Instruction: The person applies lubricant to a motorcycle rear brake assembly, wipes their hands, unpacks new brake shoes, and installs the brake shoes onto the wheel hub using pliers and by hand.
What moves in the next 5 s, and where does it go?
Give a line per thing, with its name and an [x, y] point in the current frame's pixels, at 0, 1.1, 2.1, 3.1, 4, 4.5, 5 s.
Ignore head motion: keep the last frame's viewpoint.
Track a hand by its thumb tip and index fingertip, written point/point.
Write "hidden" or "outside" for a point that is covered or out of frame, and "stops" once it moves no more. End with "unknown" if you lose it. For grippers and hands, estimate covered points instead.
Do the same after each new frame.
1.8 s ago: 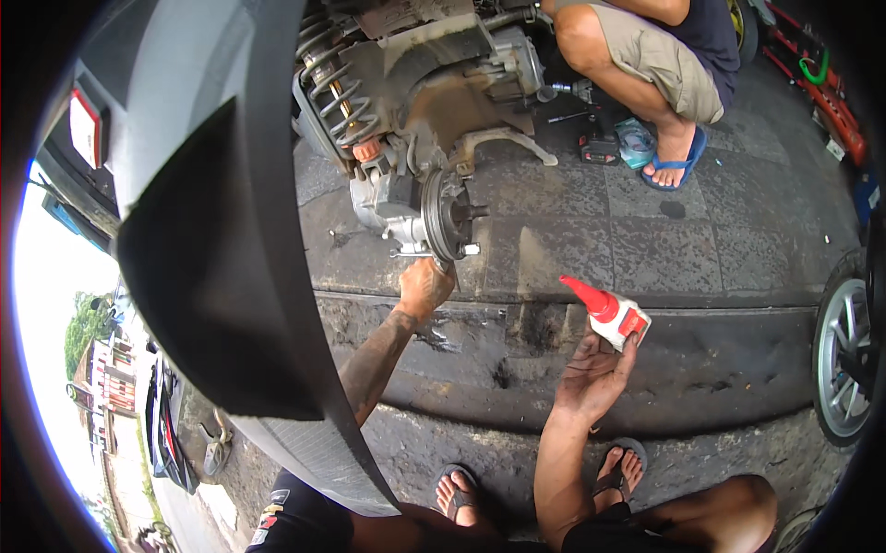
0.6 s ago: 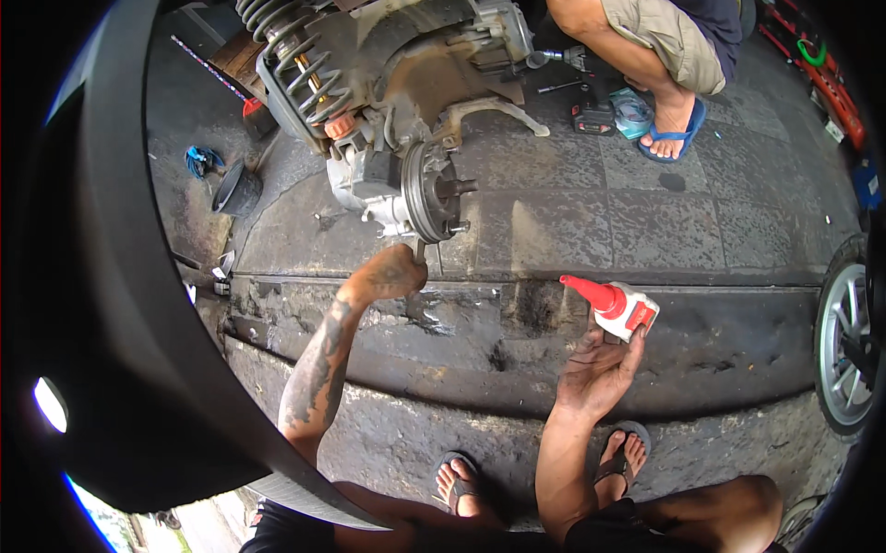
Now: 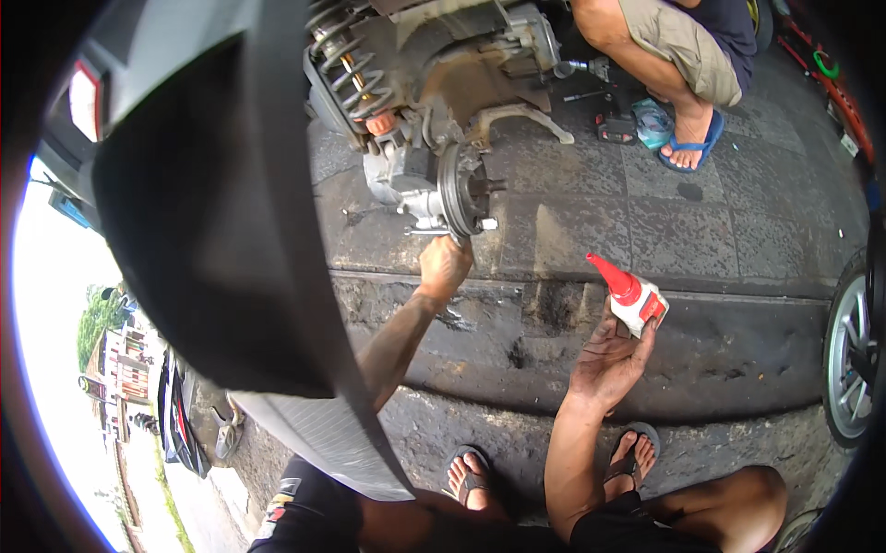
white lubricant bottle with red nozzle: [634, 300] [609, 290] [545, 251] [542, 246] [562, 277] [548, 243] [543, 241]
left hand: [466, 242]/[457, 250] [447, 264]/[447, 234] [455, 235]/[471, 242] [457, 237]/[470, 239] [454, 262]/[463, 267] [443, 237]/[456, 244] [451, 235]/[462, 236]
right hand: [661, 324]/[650, 301] [630, 309]/[621, 294] [557, 255]/[578, 251] [552, 251]/[585, 239] [572, 280]/[585, 277] [555, 249]/[585, 240] [551, 244]/[576, 235]

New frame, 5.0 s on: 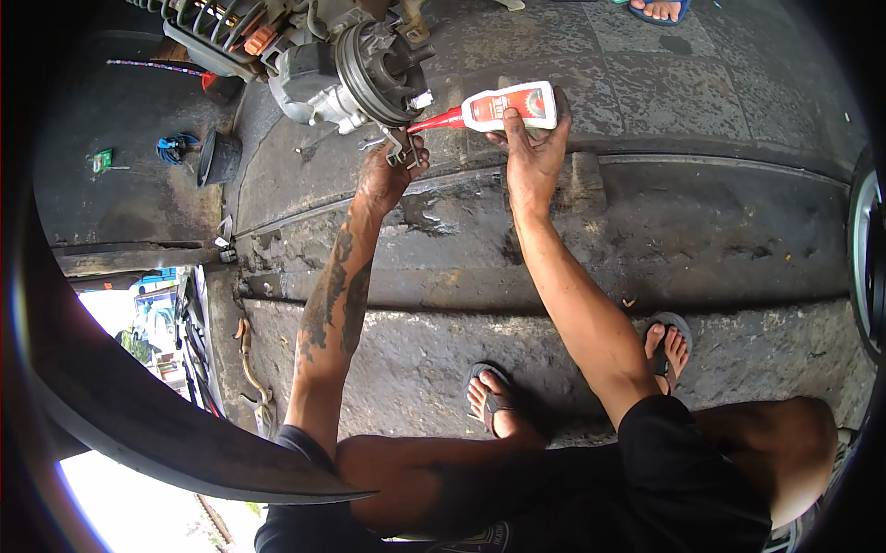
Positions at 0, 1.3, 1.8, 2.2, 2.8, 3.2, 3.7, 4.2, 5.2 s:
white lubricant bottle with red nozzle: [503, 108] [557, 178] [562, 167] [582, 191] [601, 409] hidden hidden hidden hidden
left hand: [397, 132]/[411, 130] [401, 137]/[419, 138] [469, 245]/[467, 241] [419, 297]/[415, 288] [382, 464]/[381, 444] [371, 503]/[386, 459] unknown
right hand: [512, 109]/[544, 95] [580, 180]/[589, 176] [592, 176]/[587, 166] [613, 206]/[609, 199] [645, 374]/[629, 353] unknown

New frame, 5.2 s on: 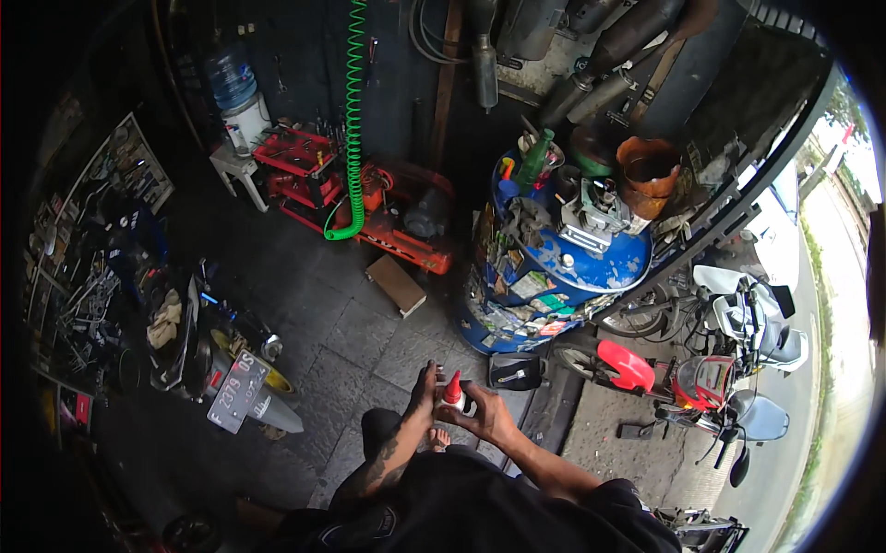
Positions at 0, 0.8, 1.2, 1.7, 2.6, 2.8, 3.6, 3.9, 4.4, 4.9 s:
white lubricant bottle with red nozzle: [453, 394] [536, 140] hidden hidden hidden hidden [527, 151] stops
dark grey rag: [526, 217] [526, 217] [526, 217] [526, 217] [526, 217] [526, 217] [526, 217] [544, 230] [467, 189] [431, 222]
left hand: [427, 363]/[440, 369] [340, 214]/[351, 224] [340, 224]/[349, 227] [340, 211]/[351, 220] [200, 284]/[192, 284] [150, 357]/[135, 347] [231, 300]/[216, 294] [265, 245]/[252, 234] [422, 161]/[438, 159] [421, 217]/[424, 219]
right hand: [450, 413]/[462, 390] [529, 137]/[541, 132] [568, 172]/[567, 173] [429, 161]/[436, 156] [424, 173]/[437, 161] [401, 187]/[410, 178] [434, 225]/[442, 213] [534, 235]/[556, 227] [462, 203]/[482, 196] [417, 231]/[414, 240]

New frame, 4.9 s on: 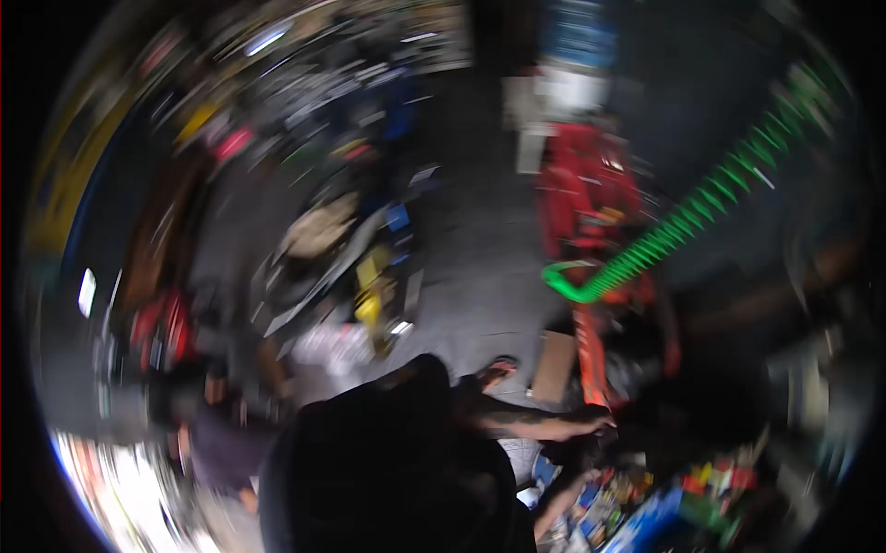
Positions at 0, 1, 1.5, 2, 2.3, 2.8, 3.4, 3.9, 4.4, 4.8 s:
dark grey rag: [598, 440] [329, 479] [299, 515] [391, 541] [402, 523] [470, 505] hidden hidden hidden hidden
left hand: [599, 427]/[600, 424] [321, 477]/[334, 461] [302, 524]/[306, 506] [387, 526]/[403, 524] [398, 518]/[413, 518] [440, 541]/[452, 515] [393, 532]/[396, 530] outside outside outside
right hand: [578, 440]/[575, 423] [351, 492]/[359, 463] [320, 532]/[325, 513] [366, 534]/[359, 503] [408, 506]/[416, 476] [475, 502]/[477, 491] [540, 483]/[551, 472] [351, 495]/[350, 482] [273, 497]/[273, 485] [254, 508]/[258, 504]

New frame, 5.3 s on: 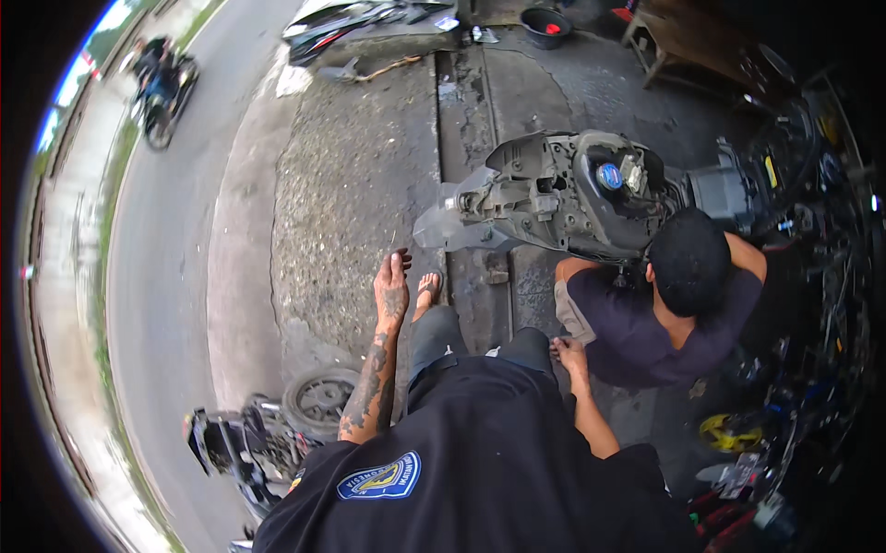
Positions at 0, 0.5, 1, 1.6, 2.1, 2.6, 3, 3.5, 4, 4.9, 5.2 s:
left hand: [393, 256]/[407, 251] [424, 261]/[425, 259] [442, 292]/[445, 290] [442, 255]/[444, 259] [485, 218]/[491, 217] [488, 217]/[494, 217] [499, 201]/[508, 202] [490, 220]/[493, 212] [515, 271]/[522, 261] [510, 277]/[518, 285] [510, 261]/[520, 268]
right hand: [554, 338]/[553, 342] [483, 341]/[478, 347] [487, 325]/[483, 330] [503, 238]/[508, 243] [513, 227]/[515, 229] [514, 226]/[518, 227] [520, 252]/[529, 255] [530, 280]/[535, 277] [514, 285]/[524, 281] [514, 274]/[527, 274] [520, 282]/[527, 281]

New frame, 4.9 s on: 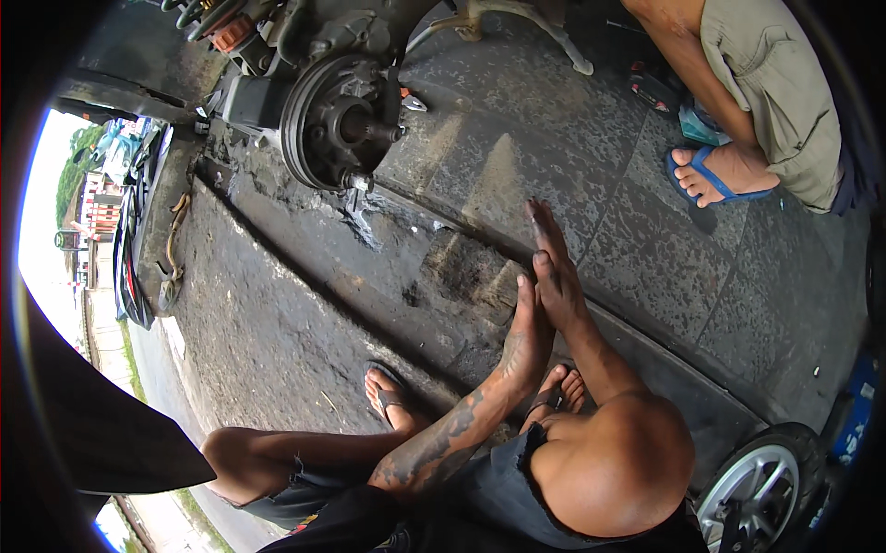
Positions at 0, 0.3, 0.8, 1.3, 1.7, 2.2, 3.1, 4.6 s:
teal and white brake shoe package: [699, 126] [699, 126] [699, 126] [699, 126] [699, 126] [699, 126] [693, 96] [578, 253]
left hand: [518, 279]/[552, 267] [466, 252]/[509, 235] [502, 242]/[538, 247] [545, 239]/[563, 234] [556, 256]/[585, 270] [490, 280]/[508, 284] [470, 287]/[486, 290] [506, 227]/[495, 208]
right hand: [522, 257]/[542, 230] [550, 255]/[556, 240] [601, 243]/[607, 230] [590, 244]/[599, 233] [603, 232]/[601, 222] [662, 83]/[691, 78] [679, 105]/[701, 98] [630, 281]/[622, 257]

